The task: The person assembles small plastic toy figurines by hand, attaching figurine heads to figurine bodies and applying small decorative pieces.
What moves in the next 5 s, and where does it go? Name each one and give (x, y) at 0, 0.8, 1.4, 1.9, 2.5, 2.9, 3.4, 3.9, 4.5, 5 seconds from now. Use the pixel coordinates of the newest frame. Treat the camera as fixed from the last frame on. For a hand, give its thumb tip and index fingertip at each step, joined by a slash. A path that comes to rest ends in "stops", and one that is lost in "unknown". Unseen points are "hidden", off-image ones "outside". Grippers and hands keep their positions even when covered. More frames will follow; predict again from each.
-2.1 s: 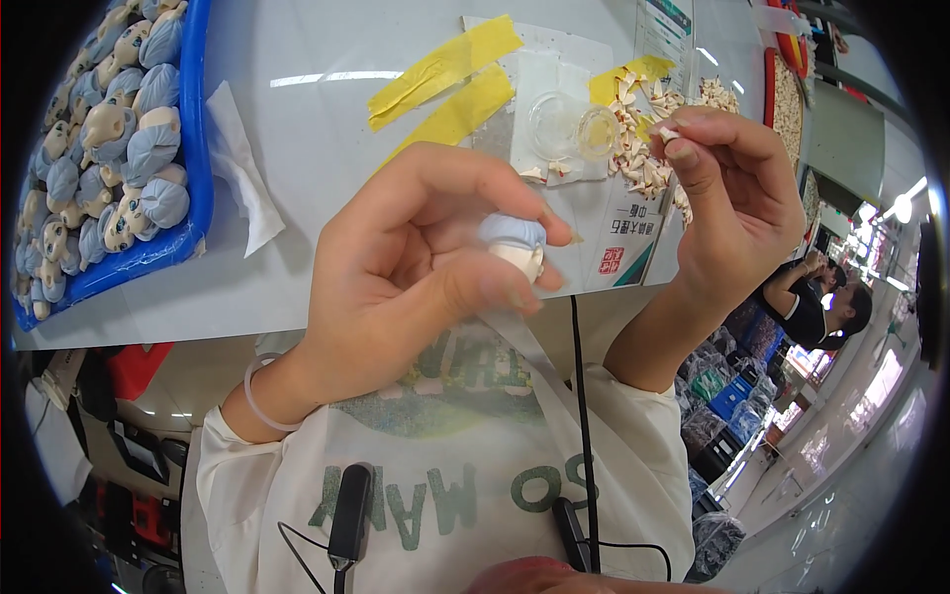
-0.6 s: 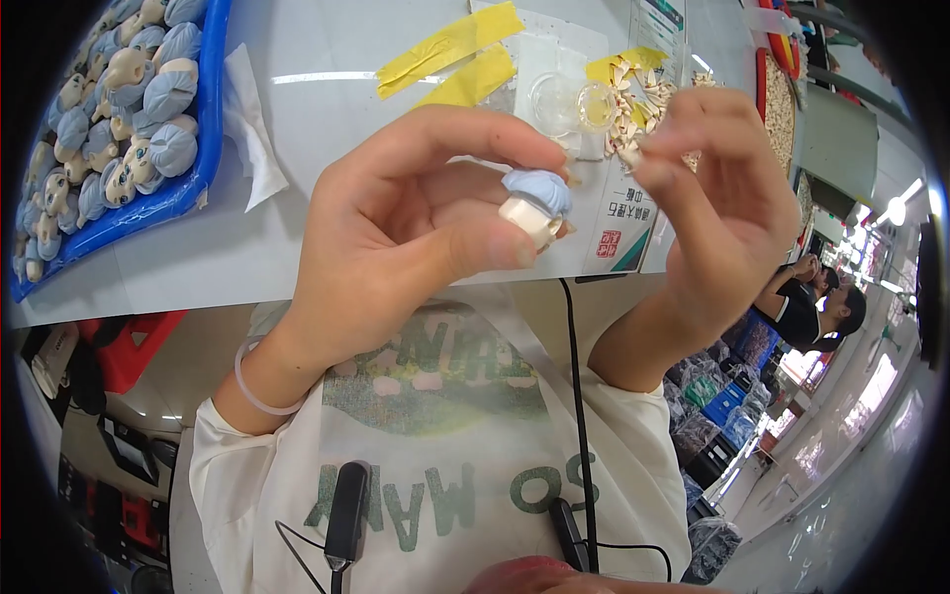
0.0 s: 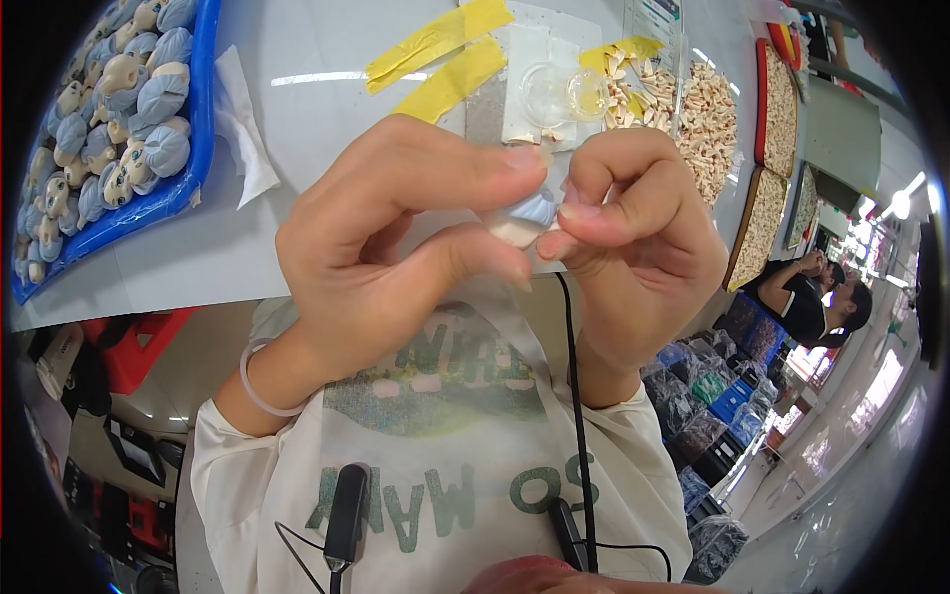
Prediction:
blue-haired figurine head: (524, 220) (514, 179) (518, 180) (514, 183) (515, 187) (511, 190) (517, 202) (512, 208) (512, 197) (512, 215)
small pointed plastic ear: (554, 223) (537, 193) (538, 193) (537, 196) (537, 200) (538, 198) (551, 221) (520, 209) (478, 193) (476, 224)
small pointed plastic ear: hidden hidden hidden hidden (614, 87) (685, 172) (685, 145) (600, 101) (602, 103) (629, 194)
left hand: (520, 289)/(513, 175) (539, 221)/(518, 124) (543, 214)/(515, 124) (535, 219)/(517, 132) (526, 222)/(520, 141) (531, 226)/(500, 133) (543, 311)/(528, 180) (495, 228)/(524, 168) (537, 284)/(534, 152) (538, 333)/(527, 189)
right hand: (518, 240)/(570, 220) (661, 130)/(659, 106) (668, 118)/(674, 106) (648, 115)/(653, 107) (641, 96)/(643, 87) (701, 167)/(712, 151) (702, 151)/(718, 132) (619, 110)/(622, 83) (625, 106)/(628, 79) (615, 202)/(654, 169)

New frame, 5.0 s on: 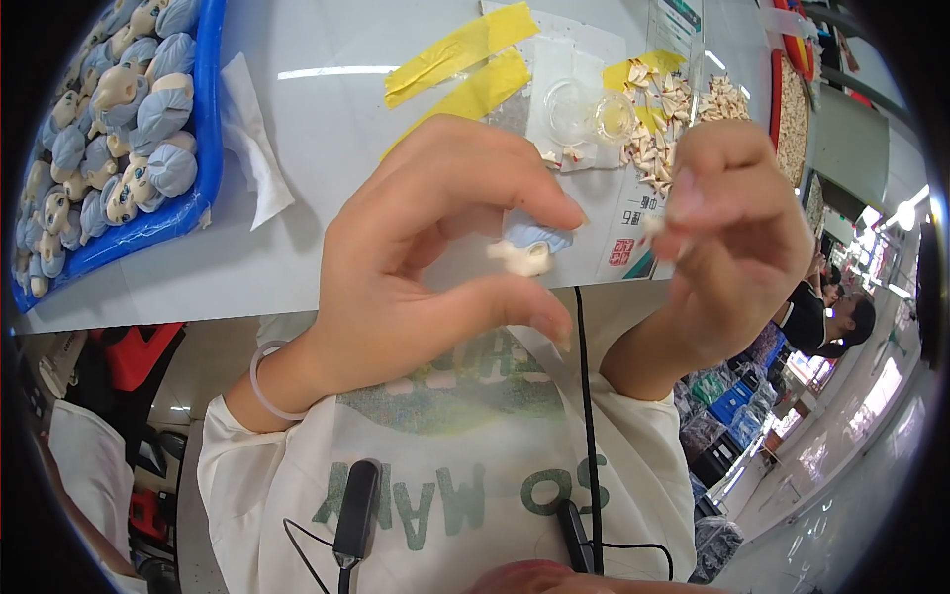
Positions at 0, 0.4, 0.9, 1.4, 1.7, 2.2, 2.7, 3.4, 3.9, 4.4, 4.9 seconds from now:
blue-haired figurine head: (534, 244) (541, 243) (531, 229) (519, 212) (477, 188) (441, 186) (424, 140) (507, 311) (509, 343) (338, 383) (261, 379)
small pointed plastic ear: (499, 251) (510, 254) (498, 240) (483, 223) (442, 151) hidden hidden hidden hidden hidden hidden
small pointed plastic ear: (650, 226) (590, 275) (558, 294) (531, 225) (515, 220) (481, 210) (438, 152) (542, 334) (551, 341) (381, 372) (279, 371)
left hand: (555, 359)/(551, 218) (552, 326)/(558, 212) (549, 351)/(556, 275) (550, 321)/(529, 162) (447, 277)/(478, 95) (376, 262)/(461, 97) (327, 143)/(448, 63) (486, 420)/(495, 277) (523, 437)/(526, 331) (377, 473)/(296, 341) (272, 459)/(212, 277)
right hand: (636, 232)/(677, 203) (572, 305)/(618, 257) (527, 301)/(589, 296) (665, 257)/(685, 231) (657, 248)/(666, 227) (636, 250)/(642, 232) (628, 259)/(629, 241) (495, 316)/(537, 277) (513, 363)/(547, 322) (469, 298)/(470, 269) (340, 186)/(311, 176)

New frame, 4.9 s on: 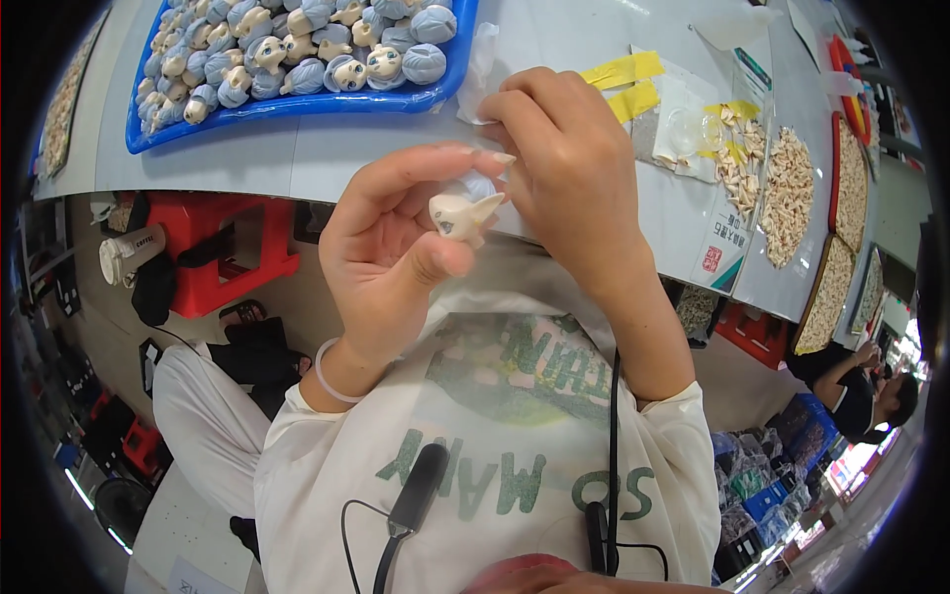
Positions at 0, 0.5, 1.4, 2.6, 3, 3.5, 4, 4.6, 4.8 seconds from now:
blue-haired figurine head: (465, 209) (510, 243) (515, 285) (538, 301) (502, 267) (495, 250) (500, 234) (491, 211) (556, 265)
small pointed plastic ear: (487, 205) (508, 226) (544, 264) (565, 283) (525, 263) (519, 237) (523, 224) (517, 199) hidden
crumpled white tissue: (478, 82) (551, 241) (572, 224) (589, 297) (594, 266) (553, 262) (552, 158) (516, 74) (516, 74)
left hand: (458, 261)/(437, 140) (536, 283)/(505, 211) (552, 342)/(513, 258) (565, 344)/(547, 276) (512, 366)/(480, 231) (533, 299)/(485, 226) (531, 291)/(486, 199) (522, 271)/(464, 164) (562, 336)/(533, 184)
right hand: (524, 140)/(510, 122) (558, 286)/(569, 252) (585, 275)/(608, 248) (574, 316)/(578, 292) (628, 305)/(609, 258) (568, 303)/(560, 278) (595, 182)/(604, 146) (566, 239)/(575, 176) (570, 288)/(574, 251)

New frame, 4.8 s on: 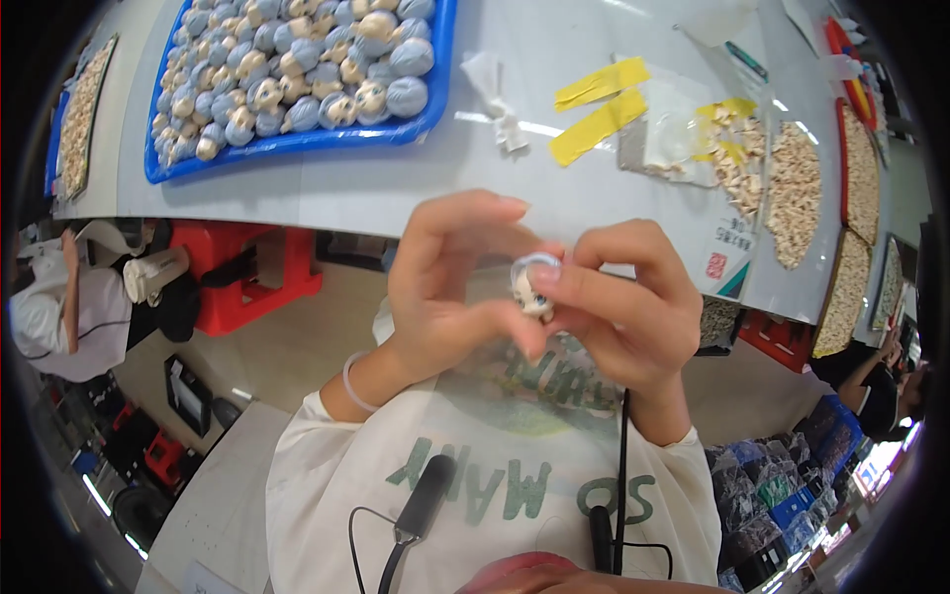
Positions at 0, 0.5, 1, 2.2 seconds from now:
blue-haired figurine head: (536, 285) (588, 282) outside hidden
left hand: (547, 353)/(508, 209) (587, 325)/(598, 221) unknown
right hand: (556, 306)/(547, 272) (587, 318)/(602, 273) (626, 293)/(632, 269) (799, 204)/(804, 183)

